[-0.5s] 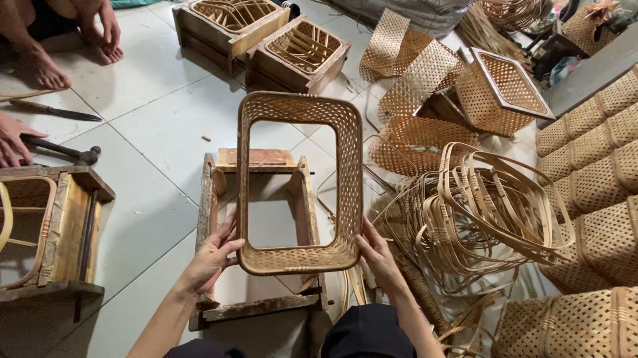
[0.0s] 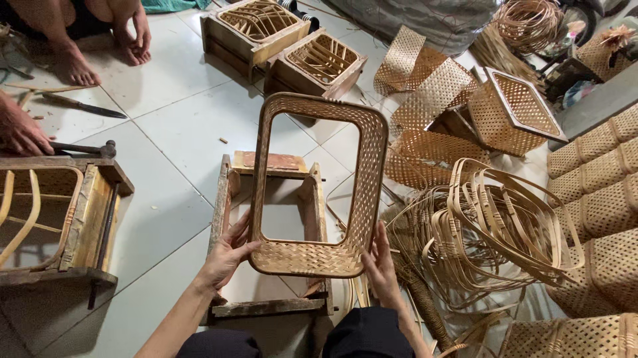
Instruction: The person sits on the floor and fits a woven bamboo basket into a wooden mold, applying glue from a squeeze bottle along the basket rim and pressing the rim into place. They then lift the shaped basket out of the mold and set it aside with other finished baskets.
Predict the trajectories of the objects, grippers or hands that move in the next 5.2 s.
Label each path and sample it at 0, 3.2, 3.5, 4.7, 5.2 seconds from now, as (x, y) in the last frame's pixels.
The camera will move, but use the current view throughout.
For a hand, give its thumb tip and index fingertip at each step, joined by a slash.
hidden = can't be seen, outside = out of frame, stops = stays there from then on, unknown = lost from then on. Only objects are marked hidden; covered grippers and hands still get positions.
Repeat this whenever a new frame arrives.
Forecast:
tall stack of woven baskets: (573, 338) (573, 338) (573, 338) outside outside
left hand: (257, 245)/(252, 210) (502, 320)/(509, 322) (475, 345)/(482, 346) outside unknown

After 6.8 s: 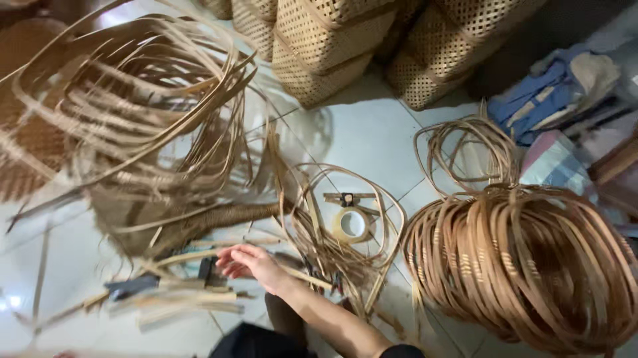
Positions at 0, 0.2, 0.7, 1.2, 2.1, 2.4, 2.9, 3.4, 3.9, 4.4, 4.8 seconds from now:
right hand: (236, 252)/(223, 255) (224, 285)/(212, 290) (168, 350)/(142, 350) outside outside/(141, 343) (198, 357)/(178, 337) outside outside outside outside outside

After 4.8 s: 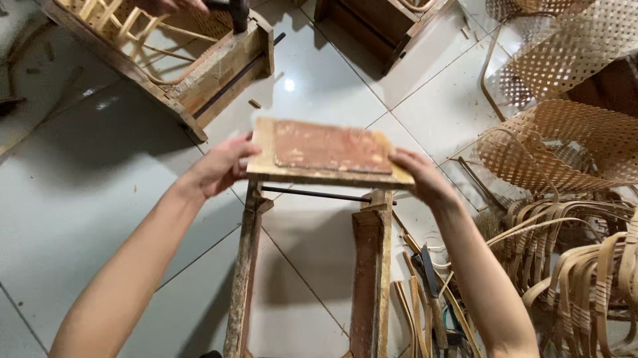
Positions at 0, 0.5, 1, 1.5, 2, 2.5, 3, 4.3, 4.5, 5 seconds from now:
open wooden mold frame: (313, 278) (313, 278) (313, 278) (313, 278) (313, 278) (313, 278) (309, 293) stops
wooden end panel with reddish face: (330, 153) (316, 190) (320, 191) (331, 178) (327, 189) (332, 192) (326, 193) (321, 207) stops
left hand: (258, 148)/(270, 134) (247, 180)/(261, 172) (254, 191)/(264, 159) (266, 180)/(264, 161) (260, 190)/(261, 171) (261, 192)/(266, 172) (267, 214)/(248, 164) (292, 152)/(275, 113) (266, 162)/(247, 138) (247, 176)/(276, 186)
right hand: (391, 154)/(383, 154) (380, 184)/(370, 185) (383, 193)/(380, 177) (388, 191)/(387, 184) (378, 202)/(379, 190) (379, 208)/(380, 187) (336, 193)/(317, 167) (332, 203)/(315, 181) (335, 206)/(330, 178) (364, 225)/(391, 191)

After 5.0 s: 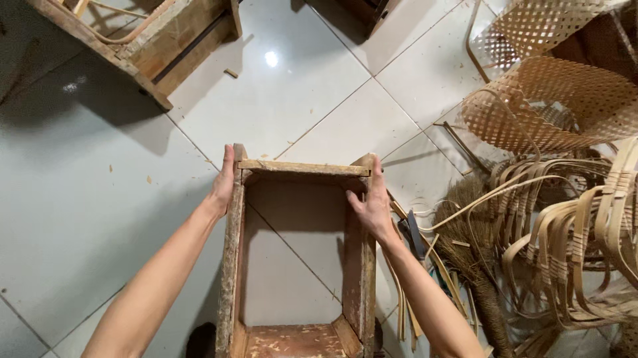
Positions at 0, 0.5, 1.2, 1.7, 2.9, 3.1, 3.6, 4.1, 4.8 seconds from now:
open wooden mold frame: (299, 264) (299, 265) (286, 257) (297, 199) (281, 193) (286, 195) (296, 193) (299, 200) (297, 199)
metal bolt with nut: hidden hidden hidden hidden (363, 291) (366, 290) (373, 289) (378, 298) (378, 300)
left hand: (225, 147)/(258, 157) (254, 155)/(240, 148) (200, 310)/(226, 307) (213, 289)/(219, 283) (227, 301)/(207, 297) (227, 303)/(213, 295) (231, 304)/(222, 288) (235, 311)/(221, 297) (235, 313)/(221, 296)
right hand: (349, 192)/(374, 156) (355, 190)/(362, 156) (375, 313)/(367, 296) (374, 289)/(371, 271) (377, 299)/(364, 287) (378, 301)/(366, 289) (383, 300)/(372, 286) (386, 308)/(374, 294) (387, 309)/(374, 293)

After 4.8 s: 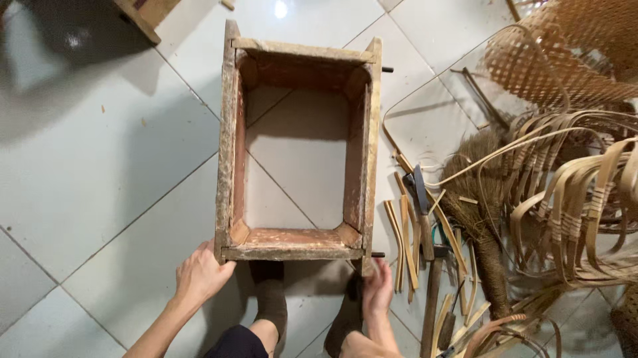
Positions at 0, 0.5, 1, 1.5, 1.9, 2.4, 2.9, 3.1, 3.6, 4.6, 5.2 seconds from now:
open wooden mold frame: (297, 151) (295, 150) (295, 152) (296, 151) (296, 152) (280, 159) (259, 152) (256, 153) (257, 152) (288, 153) (292, 152)
metal bolt with nut: (377, 255) (377, 254) (377, 254) (377, 254) (377, 255) (378, 263) (382, 271) (382, 272) (383, 272) hidden hidden
left hand: (231, 259)/(218, 244) (230, 257)/(219, 242) (229, 257)/(218, 242) (230, 257)/(217, 241) (229, 256)/(218, 242) (221, 266)/(206, 256) (211, 267)/(196, 255) (209, 267)/(195, 253) (210, 266)/(196, 252) (228, 271)/(221, 270) (231, 271)/(230, 265)
right hand: (385, 263)/(373, 248) (385, 258)/(371, 245) (383, 258)/(370, 245) (384, 261)/(374, 248) (384, 260)/(371, 246) (377, 264)/(366, 250) (378, 273)/(369, 257) (379, 273)/(366, 258) (377, 271)/(365, 258) (361, 254)/(360, 248) (367, 254)/(365, 249)

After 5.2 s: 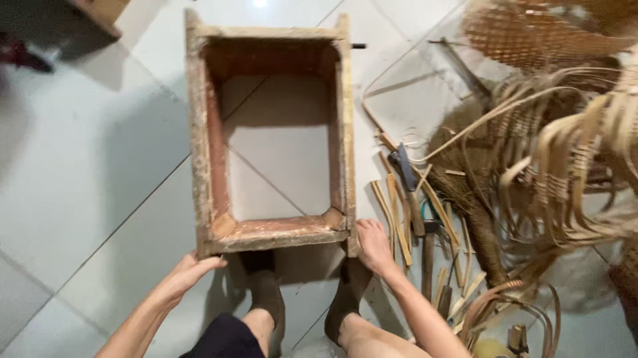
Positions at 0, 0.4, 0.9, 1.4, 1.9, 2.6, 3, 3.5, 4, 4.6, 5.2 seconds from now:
open wooden mold frame: (271, 139) (265, 135) (276, 149) (283, 158) (287, 153) (288, 146) (288, 140) (287, 138) (285, 135) (293, 170) (284, 171)
small metal socket wrench: (394, 158) (392, 158) (445, 192) (376, 246) hidden hidden (393, 236) (391, 232) (386, 224) hidden hidden
left hand: (221, 262)/(222, 257) (216, 257)/(218, 253) (225, 273)/(224, 260) (230, 287)/(226, 272) (231, 284)/(228, 262) (230, 271)/(227, 248) (232, 260)/(230, 242) (234, 253)/(235, 239) (234, 242)/(238, 234) (236, 278)/(237, 260) (227, 281)/(227, 270)
right hand: (355, 233)/(353, 227) (395, 155)/(398, 150) (438, 191)/(441, 190) (374, 260)/(372, 250) (383, 264)/(385, 261) (366, 248)/(364, 239) (354, 238)/(353, 225) (354, 234)/(354, 222) (356, 220)/(353, 207) (348, 269)/(344, 259) (348, 269)/(348, 260)

